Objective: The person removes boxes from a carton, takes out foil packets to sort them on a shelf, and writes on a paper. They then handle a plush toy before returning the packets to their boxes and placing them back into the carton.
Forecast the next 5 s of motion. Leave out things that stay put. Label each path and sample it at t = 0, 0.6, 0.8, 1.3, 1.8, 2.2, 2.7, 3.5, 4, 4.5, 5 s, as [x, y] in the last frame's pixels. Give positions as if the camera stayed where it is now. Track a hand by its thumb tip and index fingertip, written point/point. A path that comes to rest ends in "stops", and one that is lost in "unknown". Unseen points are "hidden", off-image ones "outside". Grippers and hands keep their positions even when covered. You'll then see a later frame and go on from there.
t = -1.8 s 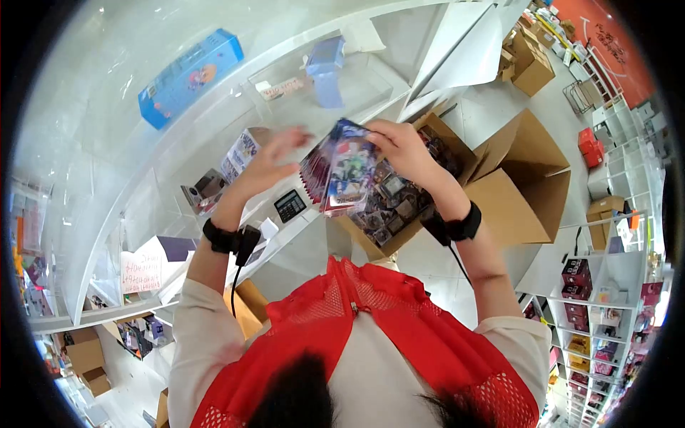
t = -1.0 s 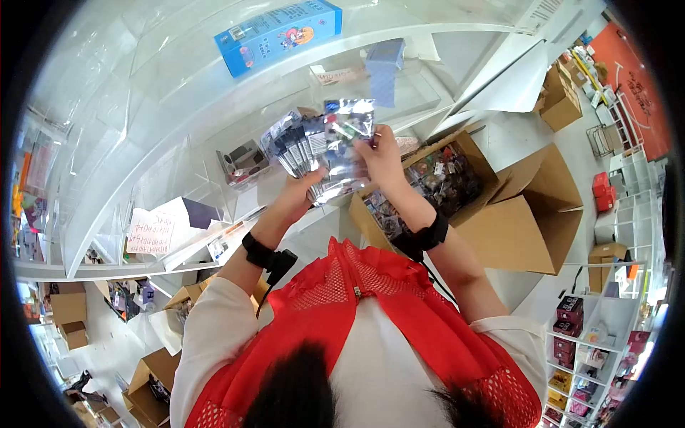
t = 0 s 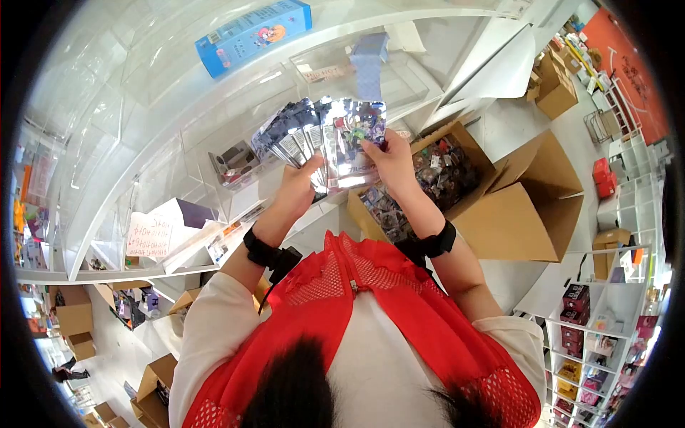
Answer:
bunch of foil card packets: [330, 141] [329, 140] [323, 151] [326, 155] [328, 154] [332, 149] [338, 146] [335, 152] [332, 153] [331, 147] [333, 147]
left hand: [321, 155]/[323, 142] [302, 162]/[301, 148] [308, 163]/[304, 148] [306, 164]/[312, 154] [311, 165]/[314, 151] [317, 165]/[318, 152] [307, 161]/[309, 152] [315, 161]/[320, 153] [306, 156]/[311, 149] [302, 152]/[311, 145] [296, 157]/[303, 149]
right hand: [364, 143]/[365, 140] [382, 135]/[372, 129] [357, 149]/[356, 143] [360, 150]/[359, 145] [362, 153]/[360, 147] [367, 150]/[363, 145] [385, 144]/[383, 143] [372, 152]/[367, 146] [365, 154]/[366, 144] [368, 148]/[367, 138] [370, 149]/[368, 140]

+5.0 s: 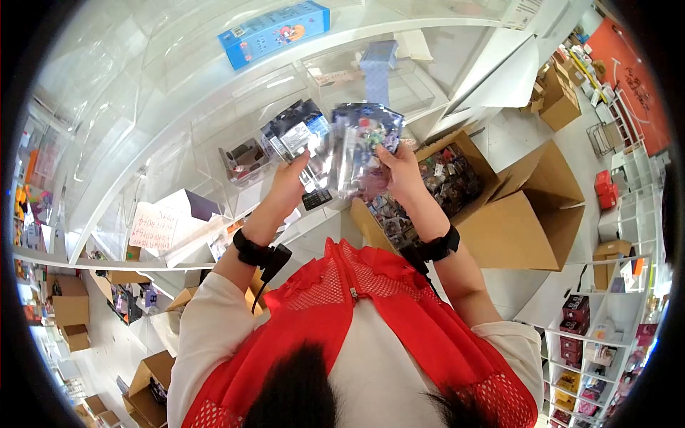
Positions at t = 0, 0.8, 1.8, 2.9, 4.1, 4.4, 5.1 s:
bunch of foil card packets: [342, 146] [338, 159] [384, 152] [311, 113] [291, 107] [297, 104] [284, 103]
left hand: [307, 153]/[314, 146] [342, 174]/[327, 149] [316, 123]/[301, 100] [277, 120]/[270, 130] [273, 107]/[274, 121] [277, 108]/[275, 115] [267, 117]/[270, 129]
right hand: [379, 148]/[376, 140] [347, 160]/[356, 147] [402, 156]/[399, 156] [329, 128]/[330, 112] [309, 116]/[308, 109] [308, 108]/[309, 98] [292, 96]/[290, 91]

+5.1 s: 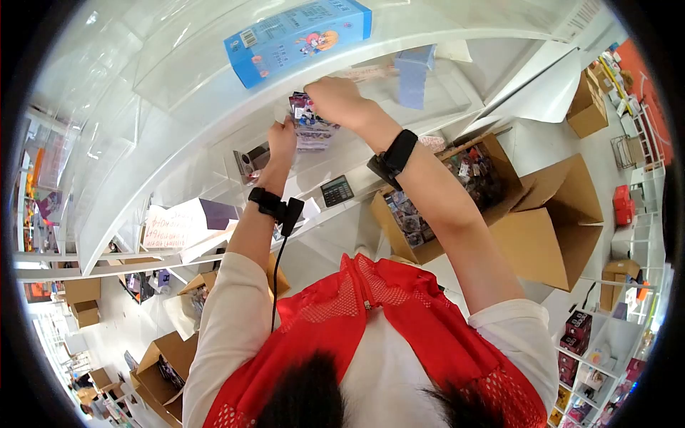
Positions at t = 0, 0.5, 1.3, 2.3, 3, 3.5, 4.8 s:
bunch of foil card packets: [308, 109] [302, 121] [298, 113] [306, 100] [298, 124] [287, 133] hidden
small lavender card box: [312, 134] [311, 138] [310, 137] [316, 131] [312, 135] [292, 129] [301, 135]
left hand: [289, 117]/[292, 129] [282, 132]/[287, 142] [283, 136]/[284, 142] [305, 131]/[294, 118] [303, 144]/[303, 141] [292, 148]/[295, 141] [295, 149]/[292, 136]
right hand: [317, 101]/[315, 95] [297, 117]/[307, 103] [316, 92]/[307, 87] [323, 97]/[328, 94] [309, 128]/[309, 126] [297, 134]/[296, 132] [301, 103]/[308, 99]

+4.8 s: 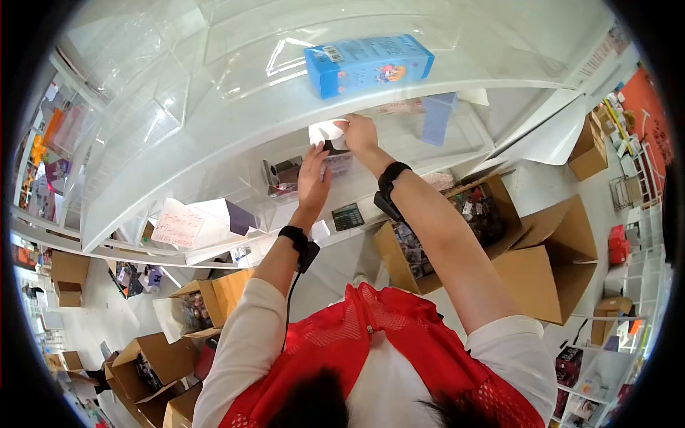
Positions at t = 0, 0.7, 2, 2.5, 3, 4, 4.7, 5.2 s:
small lavender card box: [334, 155] [334, 152] [336, 147] [336, 146] [336, 149] [361, 149] [569, 306] [589, 302]
left hand: [327, 168]/[328, 154] [323, 157]/[323, 145] [328, 158]/[328, 148] [323, 151]/[327, 138] [325, 154]/[328, 140] [351, 174]/[339, 138] [551, 306]/[571, 285] [560, 258]/[568, 242]
right hand: [337, 125]/[344, 123] [345, 140]/[343, 133] [352, 143]/[346, 131] [348, 132]/[348, 131] [352, 141]/[347, 136] [366, 164]/[375, 138] [575, 314]/[575, 312] [591, 317]/[588, 310]

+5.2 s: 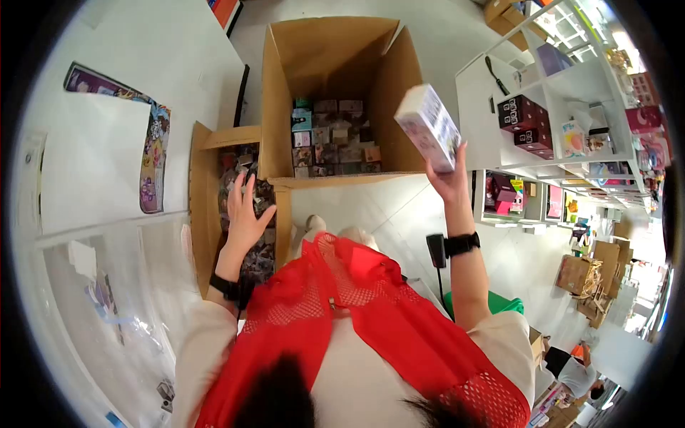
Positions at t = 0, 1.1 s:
small lavender card box: [429, 127] [346, 129]
left hand: [272, 206]/[252, 176] [262, 169]/[254, 166]
right hand: [460, 144]/[442, 137] [342, 132]/[350, 133]

